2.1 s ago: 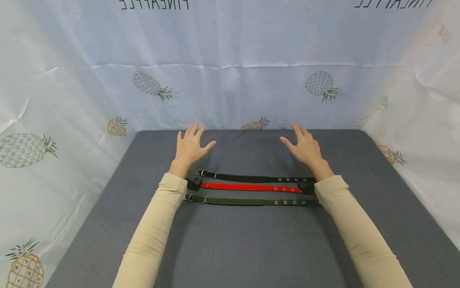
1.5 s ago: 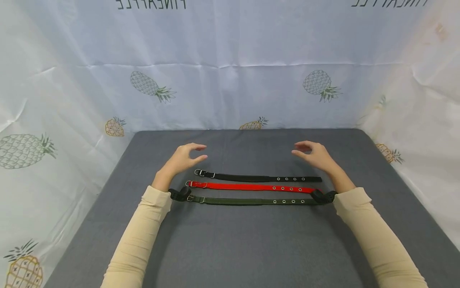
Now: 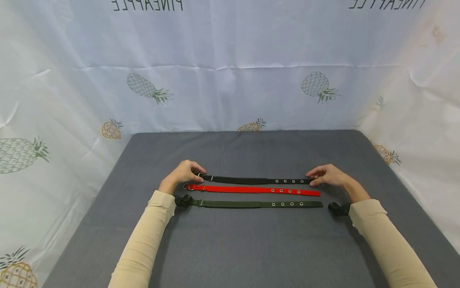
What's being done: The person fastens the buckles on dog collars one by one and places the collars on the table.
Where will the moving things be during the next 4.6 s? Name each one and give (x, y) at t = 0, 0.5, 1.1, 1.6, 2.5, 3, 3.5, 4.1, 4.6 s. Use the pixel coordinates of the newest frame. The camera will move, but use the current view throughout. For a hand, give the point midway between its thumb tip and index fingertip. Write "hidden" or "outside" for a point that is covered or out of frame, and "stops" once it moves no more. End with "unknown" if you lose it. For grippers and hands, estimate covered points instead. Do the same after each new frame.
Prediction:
black dog collar: (254, 181) (254, 180) (255, 178) (254, 171) (254, 164) (255, 172) (252, 181) (252, 187) (253, 186)
left hand: (203, 178) (200, 177) (200, 175) (194, 171) (195, 166) (201, 164) (211, 163) (227, 165) (237, 171)
right hand: (310, 182) (311, 180) (309, 182) (309, 175) (313, 168) (307, 162) (291, 162) (275, 162) (258, 168)

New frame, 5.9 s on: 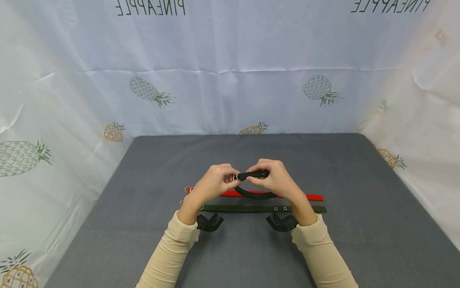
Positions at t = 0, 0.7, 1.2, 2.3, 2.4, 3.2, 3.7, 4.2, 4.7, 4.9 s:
black dog collar: (253, 186) (254, 187) (252, 187) (252, 187) (252, 187) (245, 188) (245, 187) (247, 185) (243, 181) (241, 183)
left hand: (241, 183) (240, 185) (240, 185) (241, 177) (241, 177) (240, 173) stops
right hand: (247, 180) (244, 182) (241, 183) (247, 175) (247, 175) (240, 174) (242, 169) stops

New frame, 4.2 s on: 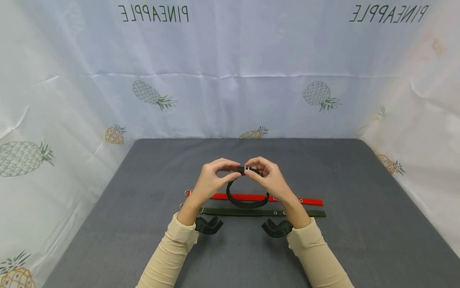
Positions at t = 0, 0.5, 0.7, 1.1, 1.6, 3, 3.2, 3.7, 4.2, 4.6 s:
black dog collar: (247, 188) (243, 184) (242, 186) (241, 185) (243, 185) (246, 178) stops
left hand: (240, 173) (239, 172) (240, 173) (241, 174) (241, 175) (227, 162) (225, 161) (225, 161) (231, 163) (240, 169)

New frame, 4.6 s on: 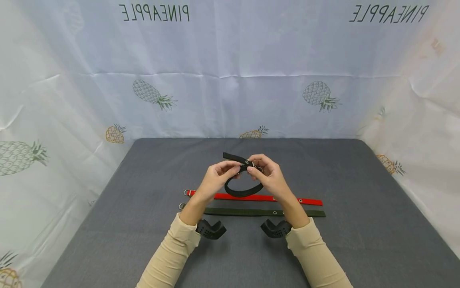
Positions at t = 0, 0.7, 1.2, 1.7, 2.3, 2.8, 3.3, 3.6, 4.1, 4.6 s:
left hand: (240, 169) (242, 171) (242, 173) (243, 173) (242, 174) (239, 177) (244, 175) stops

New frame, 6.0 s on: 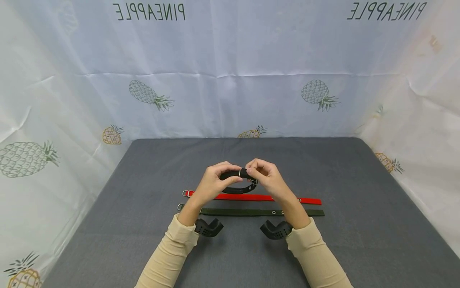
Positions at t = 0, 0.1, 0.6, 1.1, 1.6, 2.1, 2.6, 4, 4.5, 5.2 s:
black dog collar: (239, 181) (239, 181) (238, 182) (239, 181) (239, 182) (238, 180) (238, 176) (244, 159) (243, 156) (241, 154)
left hand: (243, 177) (242, 177) (243, 178) (240, 174) (242, 175) (239, 172) (232, 166) (222, 162) stops
right hand: (249, 175) (249, 175) (244, 174) (247, 175) (248, 179) (250, 172) (254, 174) (255, 158) (251, 157) (248, 158)

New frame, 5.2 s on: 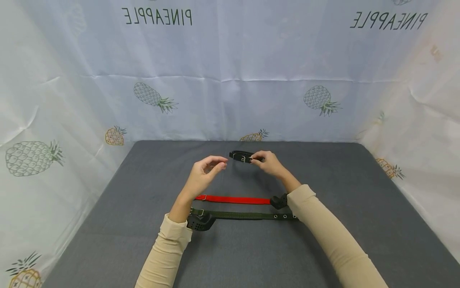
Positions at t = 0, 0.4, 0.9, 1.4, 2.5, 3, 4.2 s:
left hand: (225, 164) (225, 165) (225, 165) (225, 165) (222, 164) (219, 163) (200, 196)
right hand: (251, 161) (251, 162) (250, 167) (247, 171) (246, 175) (257, 173) (303, 201)

